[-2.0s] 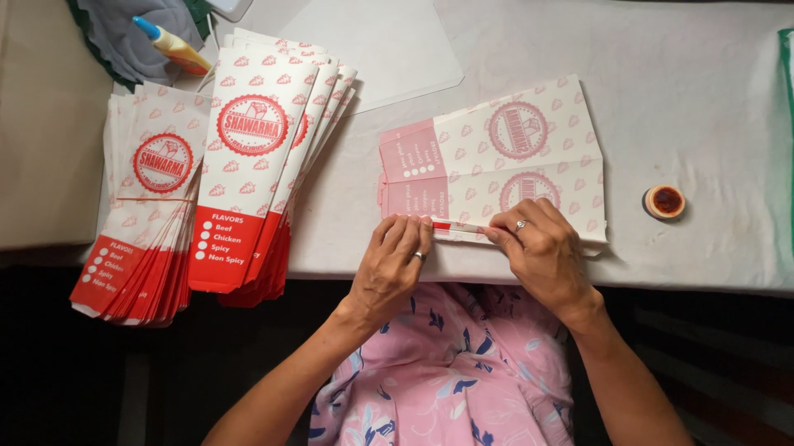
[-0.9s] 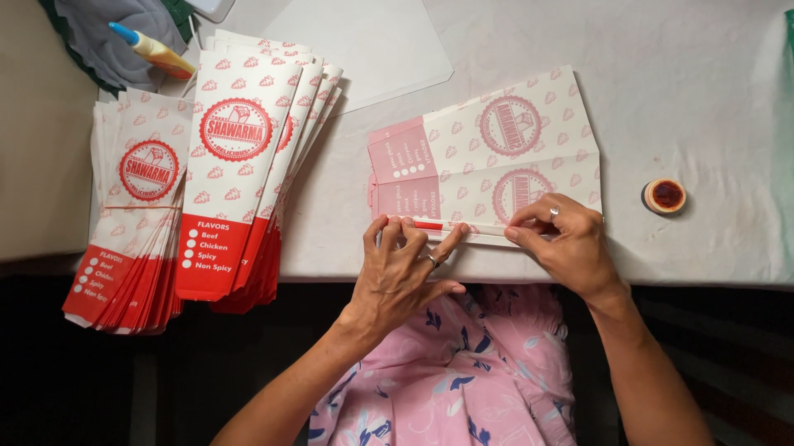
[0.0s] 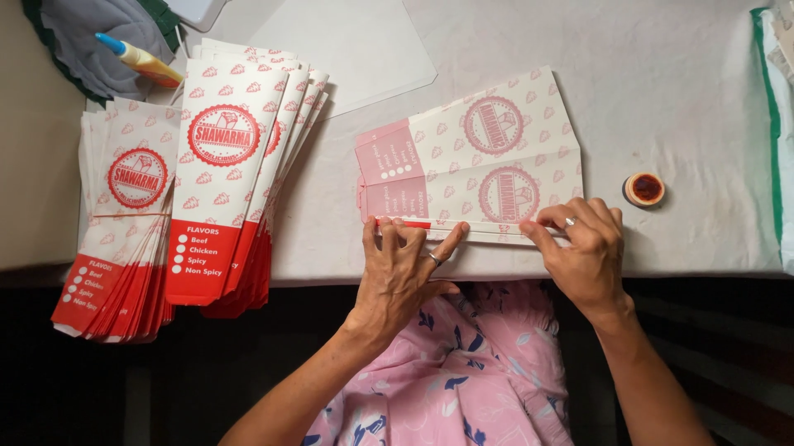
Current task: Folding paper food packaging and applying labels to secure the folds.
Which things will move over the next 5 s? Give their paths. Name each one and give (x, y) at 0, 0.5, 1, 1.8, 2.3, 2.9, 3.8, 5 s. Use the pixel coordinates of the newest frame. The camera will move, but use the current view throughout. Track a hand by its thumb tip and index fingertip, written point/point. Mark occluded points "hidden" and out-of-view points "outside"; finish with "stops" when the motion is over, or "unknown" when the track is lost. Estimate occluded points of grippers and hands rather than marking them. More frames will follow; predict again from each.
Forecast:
small round orange cap: (645, 188) (645, 188) hidden hidden (486, 234) hidden hidden (327, 214)
left hand: (456, 290)/(468, 224) (452, 290)/(465, 225) (455, 287)/(466, 224) (448, 286)/(463, 226) (454, 274)/(425, 224) (453, 276)/(428, 220) (420, 229)/(413, 220) (430, 258)/(442, 247)
right hand: (521, 222)/(541, 229) (575, 211)/(581, 214) (557, 211)/(560, 208) (556, 241)/(565, 234) (479, 243)/(482, 226) (401, 238)/(405, 199) (454, 236)/(456, 233) (454, 229)/(459, 231)

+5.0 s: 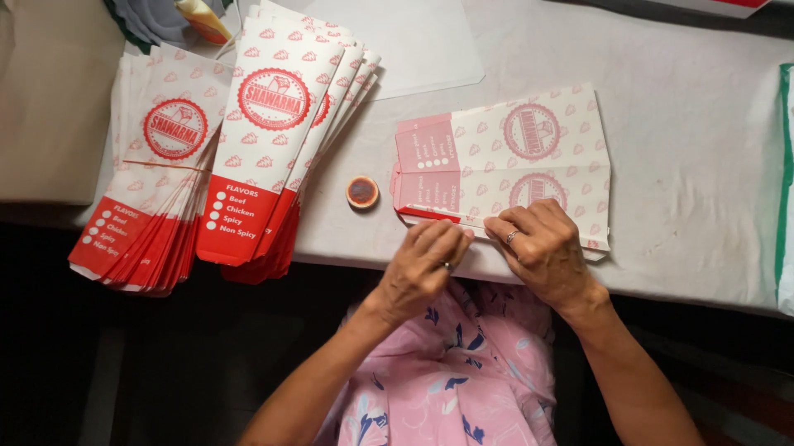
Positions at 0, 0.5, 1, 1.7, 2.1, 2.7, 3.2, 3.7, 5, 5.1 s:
left hand: (460, 248)/(473, 240) (458, 248)/(473, 236) (437, 215)/(439, 216) (449, 219)/(459, 205) (484, 252)/(479, 228) (473, 240)/(477, 225) (486, 227)/(476, 196) (484, 228)/(476, 196) (439, 191)/(440, 194) (439, 191)/(440, 195)
right hand: (486, 224)/(490, 226) (486, 224)/(490, 224) (488, 224)/(499, 230) (484, 221)/(494, 226) (505, 203)/(509, 207) (487, 199)/(495, 218) (512, 103)/(519, 101) (505, 93)/(509, 92) (500, 208)/(503, 208) (514, 214)/(516, 215)

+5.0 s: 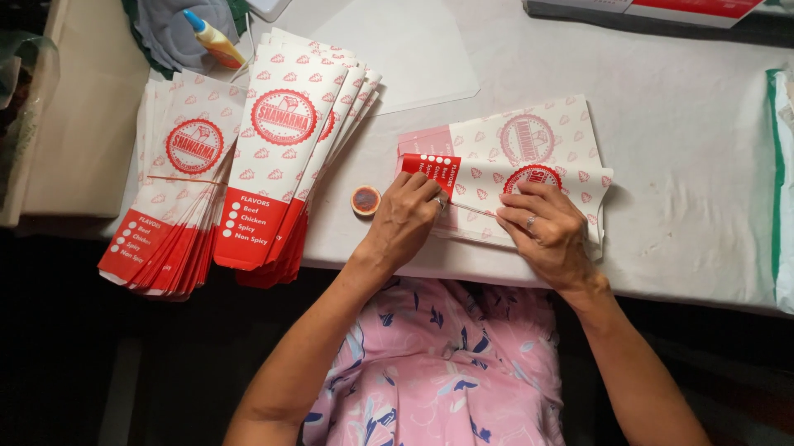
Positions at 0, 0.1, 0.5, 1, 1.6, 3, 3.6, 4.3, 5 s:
red and white shawarma paper wrapper: (504, 185) (505, 186) (508, 190) (506, 191) (509, 194) (512, 190) (524, 194) (524, 194) (499, 201)
left hand: (439, 199)/(440, 202) (438, 199)/(439, 203) (439, 194)/(439, 201) (441, 202)/(442, 204) (452, 208)/(456, 207) (510, 290)/(486, 234) (500, 288)/(499, 234) (503, 288)/(499, 222) (503, 287)/(501, 216)
right hand: (496, 213)/(499, 214) (510, 219)/(512, 220) (552, 230)/(551, 233) (552, 230)/(553, 229) (552, 238)/(557, 240) (433, 193)/(413, 180) (396, 158)/(390, 151) (427, 165)/(427, 156) (446, 171)/(445, 158)

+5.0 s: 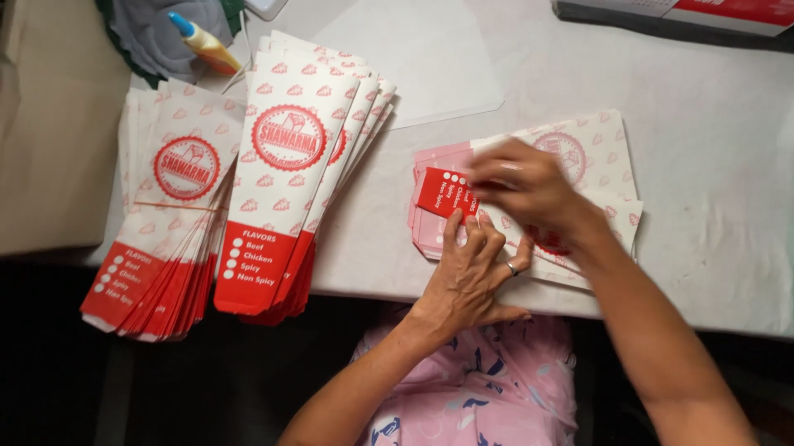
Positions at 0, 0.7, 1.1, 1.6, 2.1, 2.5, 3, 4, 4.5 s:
red and white shawarma paper wrapper: (526, 227) (537, 218) (537, 220) (526, 215) (294, 160) (294, 160) (293, 166) stops
small round orange cap: hidden (669, 215) (616, 274) (684, 266) (682, 267) (693, 270) (706, 281) stops
red and white shawarma paper wrapper: (564, 164) (564, 164) (564, 164) (564, 164) (564, 164) (564, 164) (564, 164) (534, 209) (536, 208)
left hand: (526, 316)/(527, 242) (528, 316)/(530, 238) (485, 257)/(530, 236) (493, 224)/(526, 215) (334, 213)/(252, 172) (318, 226)/(252, 170) (425, 265)/(410, 192) (435, 261)/(425, 194) (435, 258)/(428, 211)
right hand: (469, 194)/(469, 181) (659, 209)/(671, 203) (602, 284)/(609, 280) (668, 255)/(689, 252) (667, 254)/(688, 251) (674, 268)/(691, 253) (592, 306)/(637, 247) (592, 298)/(625, 245) (597, 296)/(628, 247)

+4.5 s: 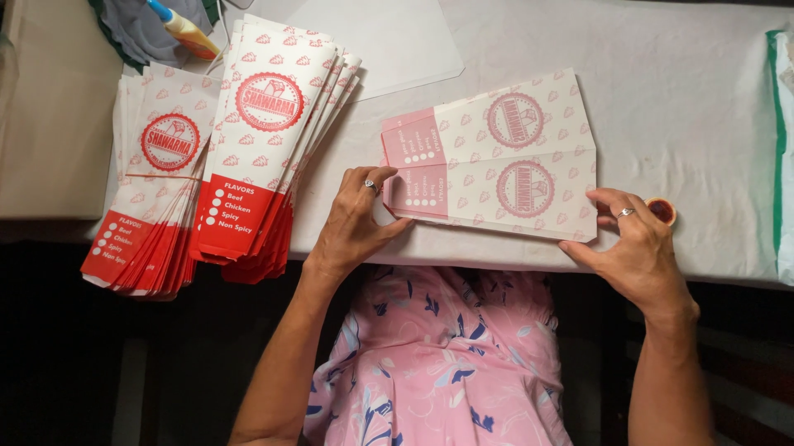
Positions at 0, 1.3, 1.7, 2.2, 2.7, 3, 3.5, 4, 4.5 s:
left hand: (406, 218)/(395, 171) (412, 216)/(395, 187) (411, 216)/(395, 186) (413, 218)/(396, 186) (411, 218)/(396, 186) (411, 215)/(396, 186) (412, 216)/(396, 186) (408, 200)/(400, 183) (409, 215)/(397, 184)
right hand: (566, 248)/(591, 195) (490, 231)/(494, 224) (488, 226)/(494, 221) (491, 223)/(494, 221) (492, 224)/(493, 221) (494, 222)/(494, 221) (491, 216)/(496, 220) (483, 218)/(489, 219) (448, 216)/(455, 220)

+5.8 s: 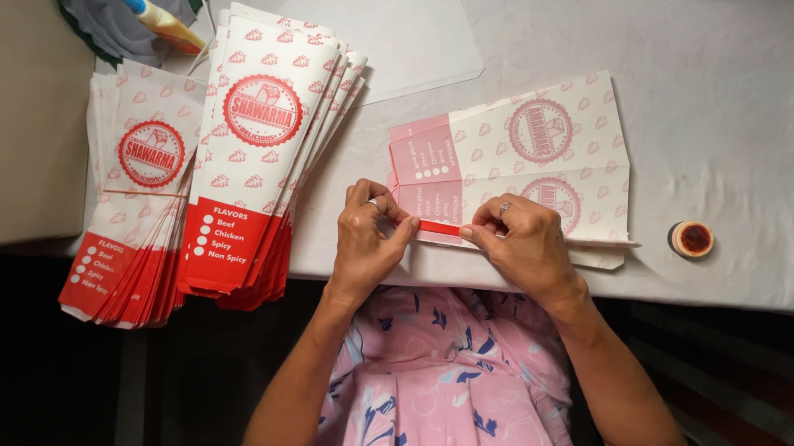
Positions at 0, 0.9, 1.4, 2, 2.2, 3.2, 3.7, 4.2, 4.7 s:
left hand: (415, 219)/(403, 227) (460, 277)/(459, 229) (485, 304)/(483, 233) (483, 300)/(494, 234) (481, 297)/(495, 234) (477, 298)/(496, 234) (474, 291)/(494, 232) stops
right hand: (465, 227)/(477, 228) (498, 232)/(507, 231) (525, 241)/(537, 240) (538, 242)/(550, 238) (558, 240)/(577, 246) (669, 225)/(691, 232) (557, 267)/(566, 261) (555, 250)/(563, 249) (529, 248)/(537, 243)

